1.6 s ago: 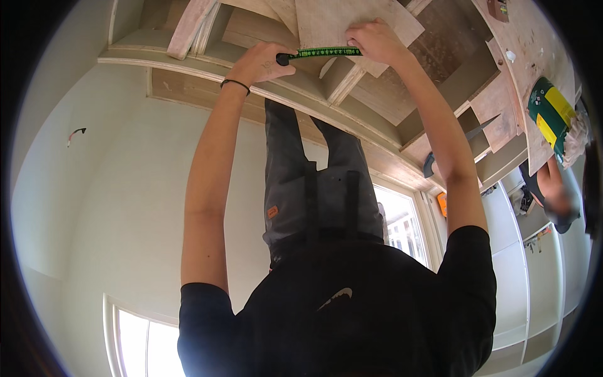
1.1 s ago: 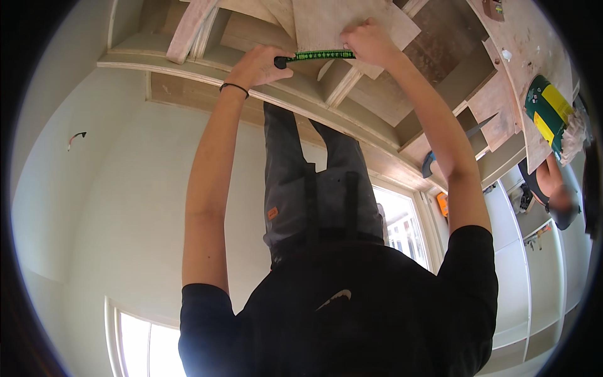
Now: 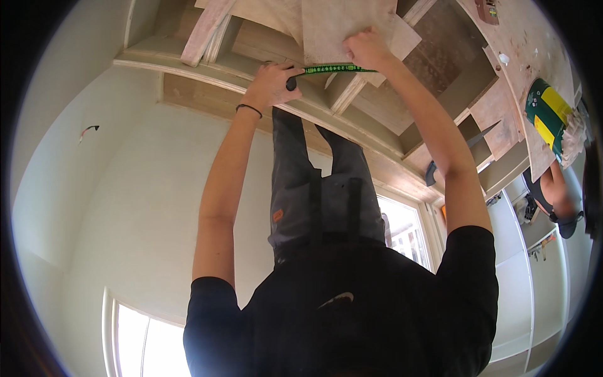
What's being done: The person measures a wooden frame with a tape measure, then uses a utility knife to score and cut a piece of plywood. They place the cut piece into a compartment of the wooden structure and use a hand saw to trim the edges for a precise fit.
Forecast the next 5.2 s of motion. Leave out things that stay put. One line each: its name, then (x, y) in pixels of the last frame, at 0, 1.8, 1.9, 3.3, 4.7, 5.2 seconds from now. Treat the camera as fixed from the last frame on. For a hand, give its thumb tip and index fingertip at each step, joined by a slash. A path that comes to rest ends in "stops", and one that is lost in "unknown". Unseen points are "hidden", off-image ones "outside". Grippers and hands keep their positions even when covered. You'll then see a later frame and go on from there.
black tape measure with green blade: (291, 83) (260, 139) (259, 140) (263, 149) (528, 73) (528, 73)
slim metal utility knife: hidden hidden hidden (495, 67) (512, 51) (512, 51)
left hand: (294, 92)/(300, 71) (262, 147)/(268, 126) (262, 149)/(268, 128) (273, 154)/(271, 130) (296, 76)/(283, 72) (291, 23)/(275, 28)
right hand: (354, 56)/(353, 54) (351, 64)/(352, 67) (350, 65)/(352, 67) (484, 65)/(488, 66) (516, 54)/(533, 82) (409, 52)/(422, 50)

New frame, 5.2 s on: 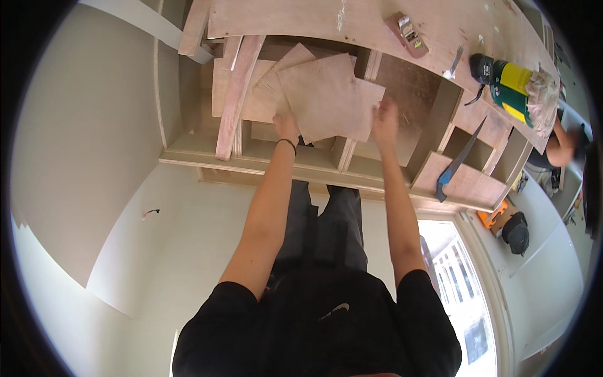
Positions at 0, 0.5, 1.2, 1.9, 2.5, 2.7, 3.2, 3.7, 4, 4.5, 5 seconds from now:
pinkish plywood panel: (318, 96) (328, 101) (362, 101) stops
tan plywood panel with rough edge: (269, 87) (274, 84) (310, 109) (319, 105) (324, 107) (325, 107) (325, 100) (328, 98) stops
left hand: (288, 109)/(278, 114) (279, 106)/(275, 108) (273, 101)/(273, 111) (300, 83)/(281, 76) (330, 67)/(314, 50) (329, 64)/(316, 48) (329, 61)/(316, 50) (335, 60)/(327, 52) (339, 61)/(338, 53) (345, 69)/(354, 63) (349, 71)/(355, 64)
right hand: (379, 105)/(390, 97) (364, 117)/(368, 112) (380, 122)/(385, 116) (327, 135)/(327, 138) (331, 135)/(331, 138) (333, 136)/(332, 140) (329, 132)/(330, 136) (330, 133)/(330, 138) (331, 134)/(331, 139) stops

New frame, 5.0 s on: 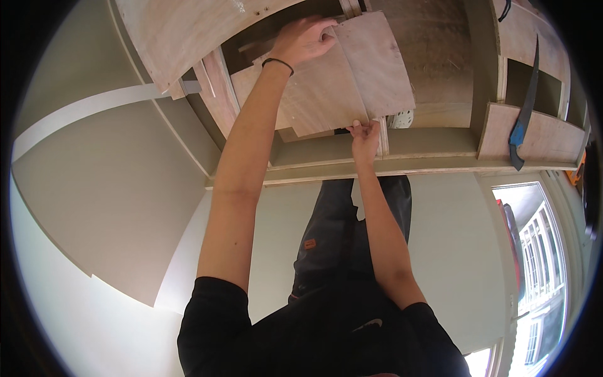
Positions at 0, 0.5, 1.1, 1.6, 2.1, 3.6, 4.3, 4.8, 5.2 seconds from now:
tan plywood panel with rough edge: (318, 83) (317, 83) (312, 92) (313, 93) (313, 92) (322, 86) (313, 126) (298, 124) (301, 149)
left hand: (329, 37)/(333, 24) (325, 36)/(326, 25) (328, 24)/(330, 25) (335, 24)/(330, 31) (334, 23)/(332, 30) (324, 37)/(317, 25) (258, 65)/(253, 71) (232, 131)/(244, 131) (258, 126)/(257, 136)
right hand: (356, 121)/(362, 122) (358, 121)/(364, 122) (353, 130)/(360, 132) (352, 130)/(359, 133) (352, 131)/(359, 134) (360, 122)/(363, 122) (366, 141)/(366, 133) (363, 139)/(357, 128) (347, 106)/(354, 92)

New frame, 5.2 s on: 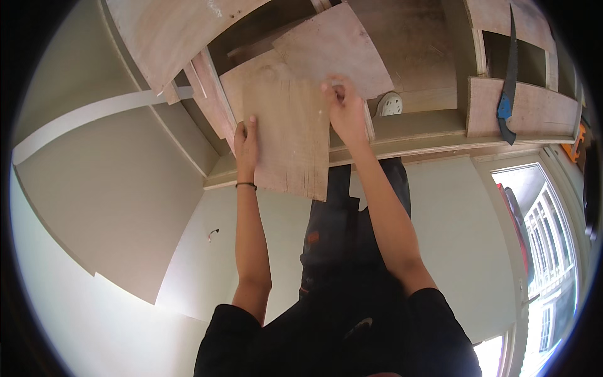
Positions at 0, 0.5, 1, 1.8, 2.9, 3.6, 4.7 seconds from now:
tan plywood panel with rough edge: (286, 138) (279, 122) (282, 116) (294, 123) (297, 79) stops
left hand: (246, 120)/(247, 131) (238, 124)/(249, 138) (239, 100)/(244, 101) (330, 96)/(321, 91) (286, 39)/(279, 29) stops
right hand: (325, 92)/(332, 80) (326, 148)/(330, 121) (347, 121)/(352, 110) (331, 150)/(331, 138) (327, 106)/(339, 110) stops

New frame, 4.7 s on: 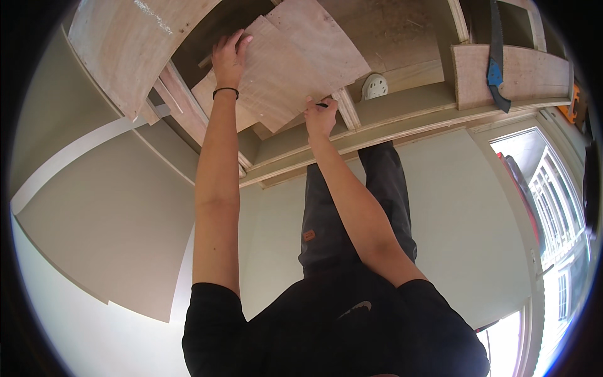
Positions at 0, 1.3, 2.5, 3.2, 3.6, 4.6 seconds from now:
left hand: (251, 38)/(243, 30) (265, 24)/(258, 19) (253, 29)/(258, 19) (256, 32)/(259, 21) (258, 29)/(259, 19) (259, 27)/(254, 17)

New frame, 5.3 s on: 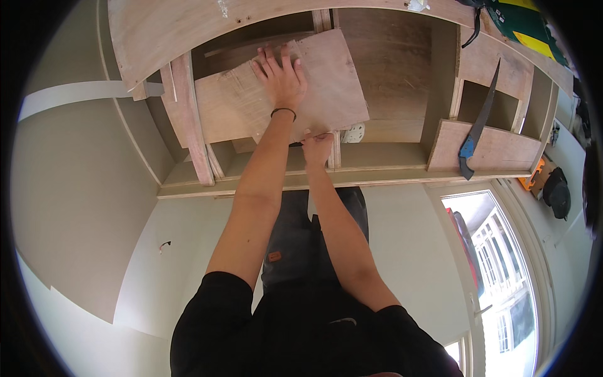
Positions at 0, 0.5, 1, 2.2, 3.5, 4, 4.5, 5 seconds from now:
slim metal utility knife: hidden outside outside (337, 61) (314, 45) (312, 47) (308, 47) (327, 95)
left hand: (299, 61)/(287, 44) (297, 74)/(284, 54) (297, 75)/(285, 55) (300, 74)/(288, 54) stops
right hand: (305, 131)/(316, 136) (308, 136)/(314, 144) outside (338, 73)/(336, 62) (317, 53)/(307, 44) (307, 48)/(312, 47) (303, 65)/(309, 51) (325, 104)/(326, 101)

